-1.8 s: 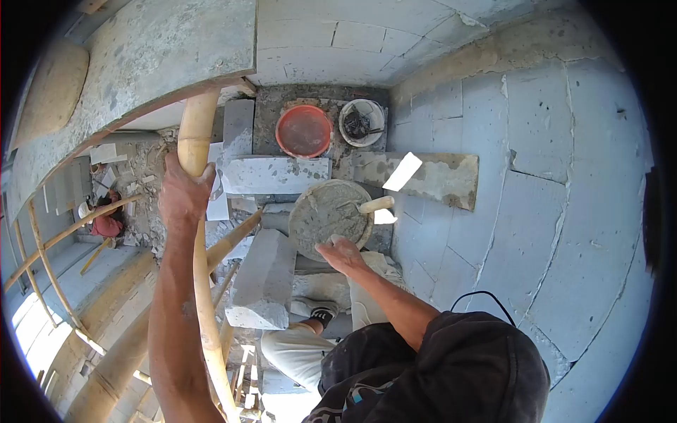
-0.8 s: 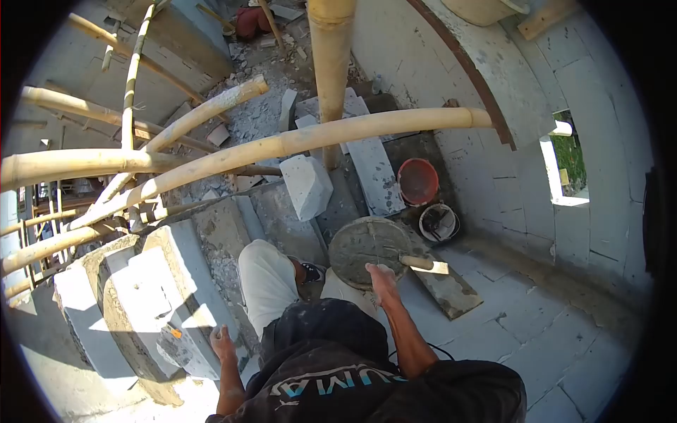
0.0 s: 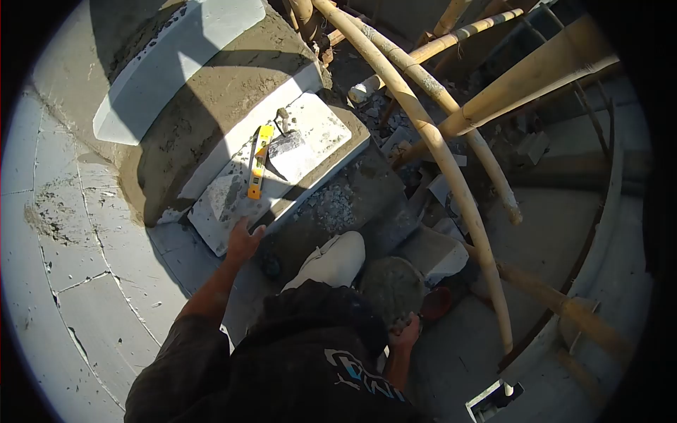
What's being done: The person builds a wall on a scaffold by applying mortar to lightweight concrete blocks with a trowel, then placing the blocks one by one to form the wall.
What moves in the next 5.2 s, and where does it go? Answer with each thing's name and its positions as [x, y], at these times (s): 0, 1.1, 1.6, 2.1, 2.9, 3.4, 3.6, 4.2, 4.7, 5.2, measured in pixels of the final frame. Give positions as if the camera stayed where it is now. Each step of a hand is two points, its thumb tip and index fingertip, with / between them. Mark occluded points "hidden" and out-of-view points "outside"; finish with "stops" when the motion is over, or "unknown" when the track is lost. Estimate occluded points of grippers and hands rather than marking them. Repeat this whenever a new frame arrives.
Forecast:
mortar bucket with wire handle: [392, 291] [349, 204] [360, 197] [363, 206] stops
wooden-handled trowel: hidden [385, 195] [398, 177] [407, 176] [395, 186] [414, 198] [394, 204] [380, 198] [380, 179] outside
left hand: [262, 228]/[252, 218] [237, 308]/[230, 296] [296, 296]/[288, 293] [305, 266]/[282, 259] [303, 249]/[285, 248] [299, 250]/[283, 250] [301, 252]/[284, 251] [301, 250]/[284, 249] [287, 248]/[272, 247] [271, 238]/[258, 239]
right hand: [413, 312]/[409, 321] [354, 208]/[358, 220] [338, 239]/[351, 238] [332, 252]/[335, 250] [402, 209]/[403, 196] [427, 232]/[434, 226] [396, 240]/[402, 238] [387, 238]/[391, 235] [406, 230]/[413, 227] [304, 47]/[313, 52]

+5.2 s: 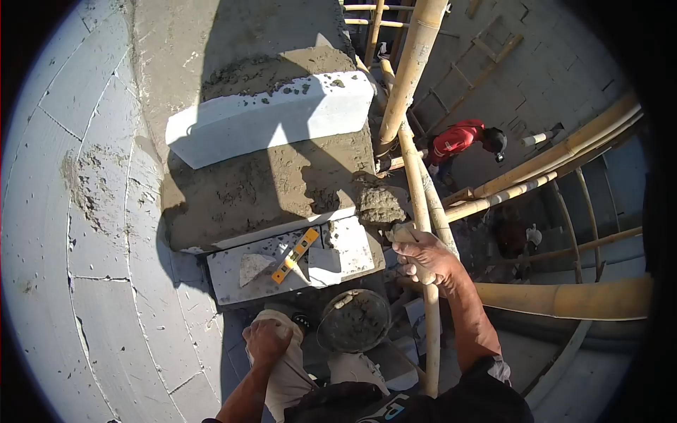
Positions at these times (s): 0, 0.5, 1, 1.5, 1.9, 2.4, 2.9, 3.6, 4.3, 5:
wooden-handled trowel: [389, 217] [336, 58] [348, 39] [301, 64] [291, 93] [387, 329] [358, 343] [374, 332] [363, 125] [299, 69]
left hand: [290, 331]/[278, 325] [280, 311]/[267, 307] [272, 304]/[260, 304] [270, 310]/[257, 308] [278, 313]/[265, 311] [293, 327]/[279, 323] [290, 336]/[276, 332] [294, 335]/[279, 331] [287, 320]/[271, 317] [263, 306]/[251, 307]
right hand: [396, 246]/[398, 247] [333, 75]/[344, 69] [356, 44]/[354, 53] [312, 61]/[310, 70] [305, 95]/[308, 110] [388, 353]/[394, 347] [356, 356]/[360, 357] [373, 357]/[377, 359] [372, 141]/[375, 148] [313, 67]/[306, 80]

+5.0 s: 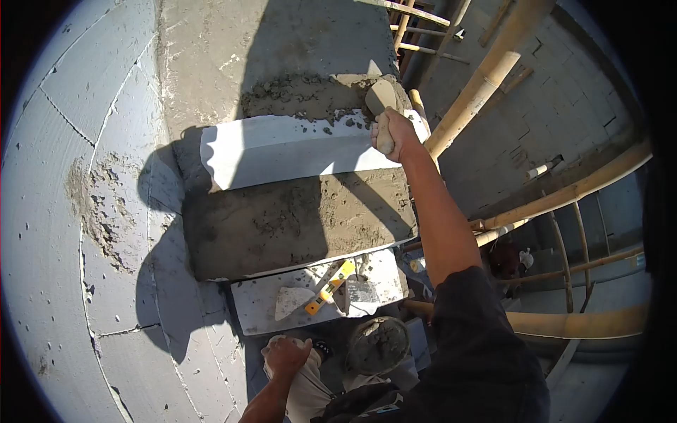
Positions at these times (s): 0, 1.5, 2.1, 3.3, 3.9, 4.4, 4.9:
wooden-handled trowel: [383, 109] [366, 86] [411, 199] [382, 362] [421, 346] [399, 133] [384, 109]
left hand: [309, 342]/[293, 342] [311, 348]/[294, 346] [325, 357]/[306, 356] [337, 375]/[321, 372] [336, 363]/[316, 361] [328, 357]/[308, 355] [314, 352]/[297, 352]
right hand: [387, 106]/[378, 117] [370, 80]/[367, 89] [421, 225]/[422, 224] [380, 374]/[384, 376] [433, 357]/[438, 359] [419, 158]/[423, 147] [387, 105]/[385, 122]

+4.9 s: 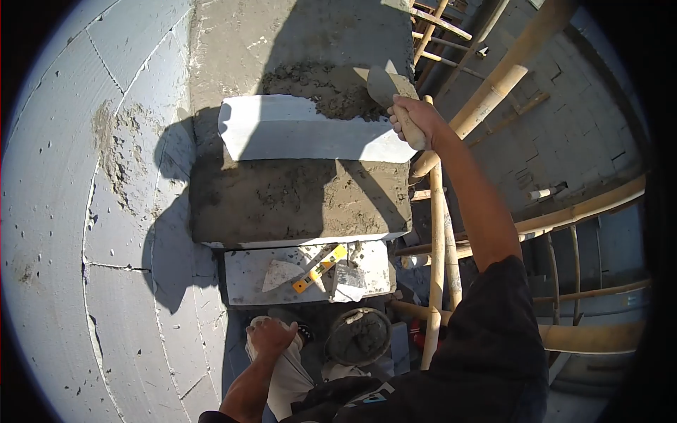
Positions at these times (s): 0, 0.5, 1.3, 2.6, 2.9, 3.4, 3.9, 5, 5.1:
wooden-handled trowel: [391, 100] [361, 109] [351, 137] [375, 350] [362, 350] [376, 353] [411, 309] [336, 106] [356, 106]
left hand: [295, 326]/[278, 325] [299, 327]/[283, 325] [306, 334]/[287, 330] [317, 347]/[300, 344] [322, 353]/[304, 350] [327, 352]/[309, 347] [324, 345]/[303, 343] [302, 327]/[284, 327] [302, 327]/[285, 327]
right hand: [395, 97]/[391, 112] [359, 107]/[370, 118] [353, 165]/[360, 157] [382, 360]/[385, 360] [361, 357]/[362, 357] [383, 369]/[386, 365] [428, 321]/[436, 321] [336, 107]/[344, 118] [359, 106]/[364, 115]

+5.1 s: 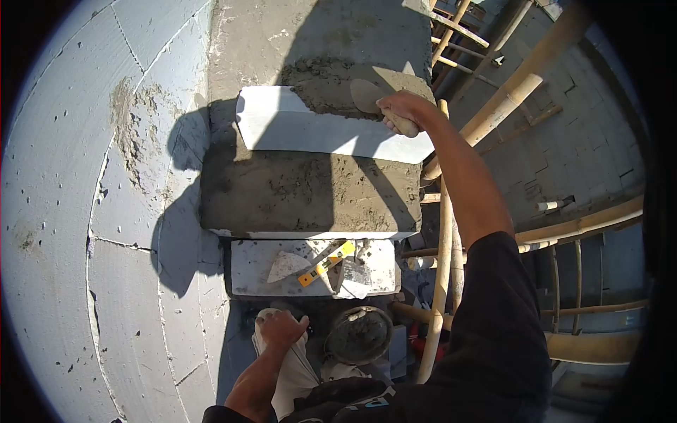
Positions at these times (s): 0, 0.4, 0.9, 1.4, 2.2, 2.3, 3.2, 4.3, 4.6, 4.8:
wooden-handled trowel: [374, 103] [419, 112] [418, 116] [415, 139] [430, 153] [432, 164] [360, 350] [472, 133] [472, 121] [468, 121]
left hand: [305, 320]/[288, 320] [298, 322]/[280, 322] [294, 324]/[278, 324] [295, 323]/[277, 323] [312, 336]/[294, 330] [315, 338]/[297, 332] [320, 347]/[304, 342] [326, 336]/[305, 330] [319, 329]/[299, 325] [316, 325]/[297, 321]
right hand: [378, 103]/[382, 112] [418, 109]/[420, 115] [415, 117]/[417, 128] [407, 154]/[404, 164] [427, 176]/[432, 169] [429, 187]/[433, 181] [360, 358]/[361, 359] [454, 168]/[462, 166] [452, 146]/[457, 145] [473, 122]/[464, 126]

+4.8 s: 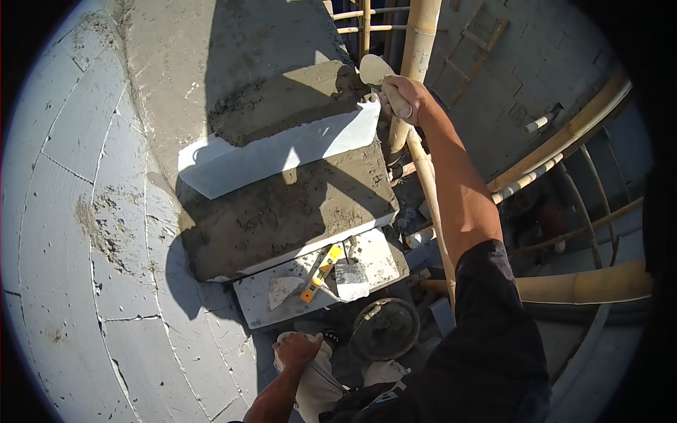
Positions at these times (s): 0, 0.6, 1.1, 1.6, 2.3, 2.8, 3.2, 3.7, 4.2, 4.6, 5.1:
wooden-handled trowel: [382, 79] [386, 103] [375, 130] [399, 98] [404, 121] [328, 91] [263, 125] [332, 71] [250, 95] [237, 113] [231, 125]
left hand: [320, 337]/[304, 338] [315, 336]/[299, 337] [321, 341]/[304, 341] [319, 340]/[303, 341] [318, 339]/[301, 339] [310, 343]/[296, 345] [315, 341]/[299, 343] [303, 341]/[290, 342] [294, 337]/[282, 340] [300, 339]/[287, 343] [303, 346]/[290, 348]
right hand: [386, 79]/[382, 86] [382, 110]/[386, 119] [383, 155]/[386, 151] [399, 130]/[402, 119] [398, 160]/[407, 147] [325, 86]/[325, 93] [263, 111]/[267, 119] [335, 63]/[340, 67] [247, 89]/[253, 95] [237, 107]/[248, 110] [231, 117]/[243, 122]

